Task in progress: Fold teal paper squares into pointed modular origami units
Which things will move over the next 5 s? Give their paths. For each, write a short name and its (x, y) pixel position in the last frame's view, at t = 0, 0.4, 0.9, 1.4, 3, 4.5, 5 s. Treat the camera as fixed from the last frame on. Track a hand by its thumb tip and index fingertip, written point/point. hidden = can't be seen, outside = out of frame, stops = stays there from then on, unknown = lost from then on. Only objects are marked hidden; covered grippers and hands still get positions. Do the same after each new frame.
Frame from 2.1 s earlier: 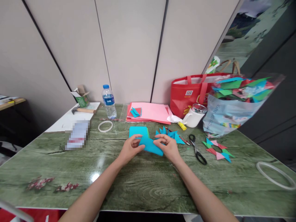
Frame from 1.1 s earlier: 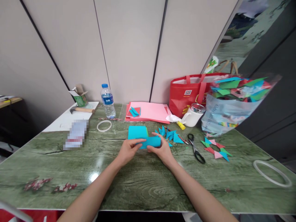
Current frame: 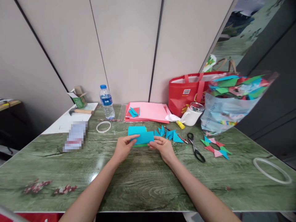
teal paper square: (144, 138) (145, 139) (147, 140) (142, 136) (142, 145) (146, 143) (146, 145)
left hand: (138, 141)/(140, 136) (139, 142)/(141, 136) (141, 144)/(142, 137) (138, 140)/(134, 128) (140, 144)/(140, 142) (142, 142)/(138, 131) (143, 143)/(141, 139)
right hand: (150, 143)/(151, 139) (148, 146)/(150, 139) (150, 144)/(153, 137) (151, 141)/(149, 142) (148, 146)/(147, 144) (150, 144)/(150, 136) (149, 145)/(149, 140)

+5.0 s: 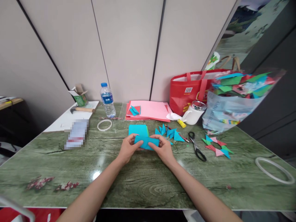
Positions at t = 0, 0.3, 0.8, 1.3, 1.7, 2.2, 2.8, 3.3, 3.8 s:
left hand: (143, 141)/(141, 138) (144, 142)/(143, 135) (143, 141)/(141, 136) (144, 141)/(141, 137) (143, 141)/(141, 138) (144, 141)/(142, 138) (145, 143)/(143, 140) (146, 144)/(144, 140) (148, 147)/(146, 144)

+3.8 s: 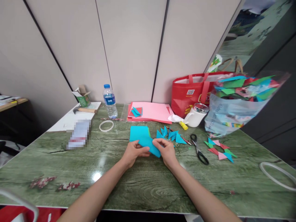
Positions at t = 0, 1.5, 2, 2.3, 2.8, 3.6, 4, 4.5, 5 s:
teal paper square: (150, 146) (150, 149) (150, 152) (149, 147) (151, 145) (148, 143) (149, 143) (146, 141) (146, 143)
left hand: (149, 148)/(147, 145) (148, 147)/(149, 140) (148, 152)/(153, 145) (145, 148)/(150, 141) (145, 146)/(150, 140) (143, 143)/(146, 136) (144, 144)/(148, 137) (142, 143)/(145, 135) (142, 142)/(140, 129)
right hand: (153, 142)/(153, 142) (152, 143)/(152, 145) (150, 146)/(152, 144) (150, 150)/(152, 139) (149, 150)/(151, 142) (151, 147)/(152, 144) (148, 149)/(149, 143) (153, 146)/(151, 140) (157, 136)/(148, 141)

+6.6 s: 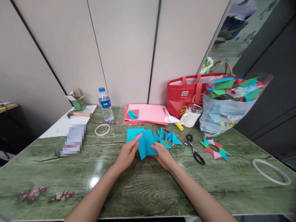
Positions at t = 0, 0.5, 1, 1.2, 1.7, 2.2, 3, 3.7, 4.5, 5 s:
left hand: (139, 145)/(142, 136) (143, 156)/(147, 152) (144, 150)/(134, 131) (145, 151)/(139, 138) (144, 148)/(141, 149) (144, 148)/(141, 149) (144, 147)/(142, 149) (144, 148)/(142, 150) (137, 144)/(134, 134) (139, 145)/(142, 142)
right hand: (150, 145)/(146, 143) (150, 149)/(148, 145) (146, 155)/(145, 147) (145, 154)/(147, 148) (143, 156)/(146, 149) (144, 153)/(146, 148) (144, 151)/(146, 149) (143, 152)/(146, 148) (148, 148)/(151, 140) (151, 148)/(146, 144)

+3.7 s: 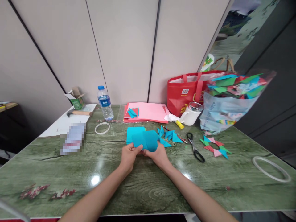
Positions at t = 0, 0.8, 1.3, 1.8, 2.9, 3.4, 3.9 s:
left hand: (144, 146)/(142, 148) (137, 142)/(134, 132) (139, 143)/(142, 141) (140, 145)/(142, 139) (148, 149)/(146, 141) (148, 150)/(146, 140) (148, 150)/(147, 144)
right hand: (143, 150)/(146, 146) (148, 146)/(151, 138) (151, 146)/(146, 142) (146, 150)/(147, 149) (149, 145)/(152, 144) (149, 144)/(153, 143) (149, 144)/(151, 145)

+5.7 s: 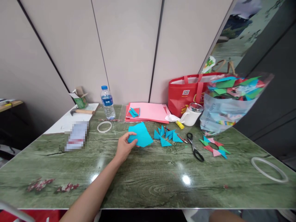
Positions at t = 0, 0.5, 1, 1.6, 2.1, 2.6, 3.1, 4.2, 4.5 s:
teal paper square: (141, 135) (141, 140) (142, 149) (143, 150) (140, 143) (143, 139) (145, 137) stops
left hand: (137, 140)/(136, 135) (137, 140)/(132, 134) (138, 140)/(137, 132) (141, 143)/(143, 139) (137, 138)/(138, 133) (140, 142)/(140, 132) (141, 141)/(142, 133) (144, 145)/(143, 134) (144, 145)/(143, 133)

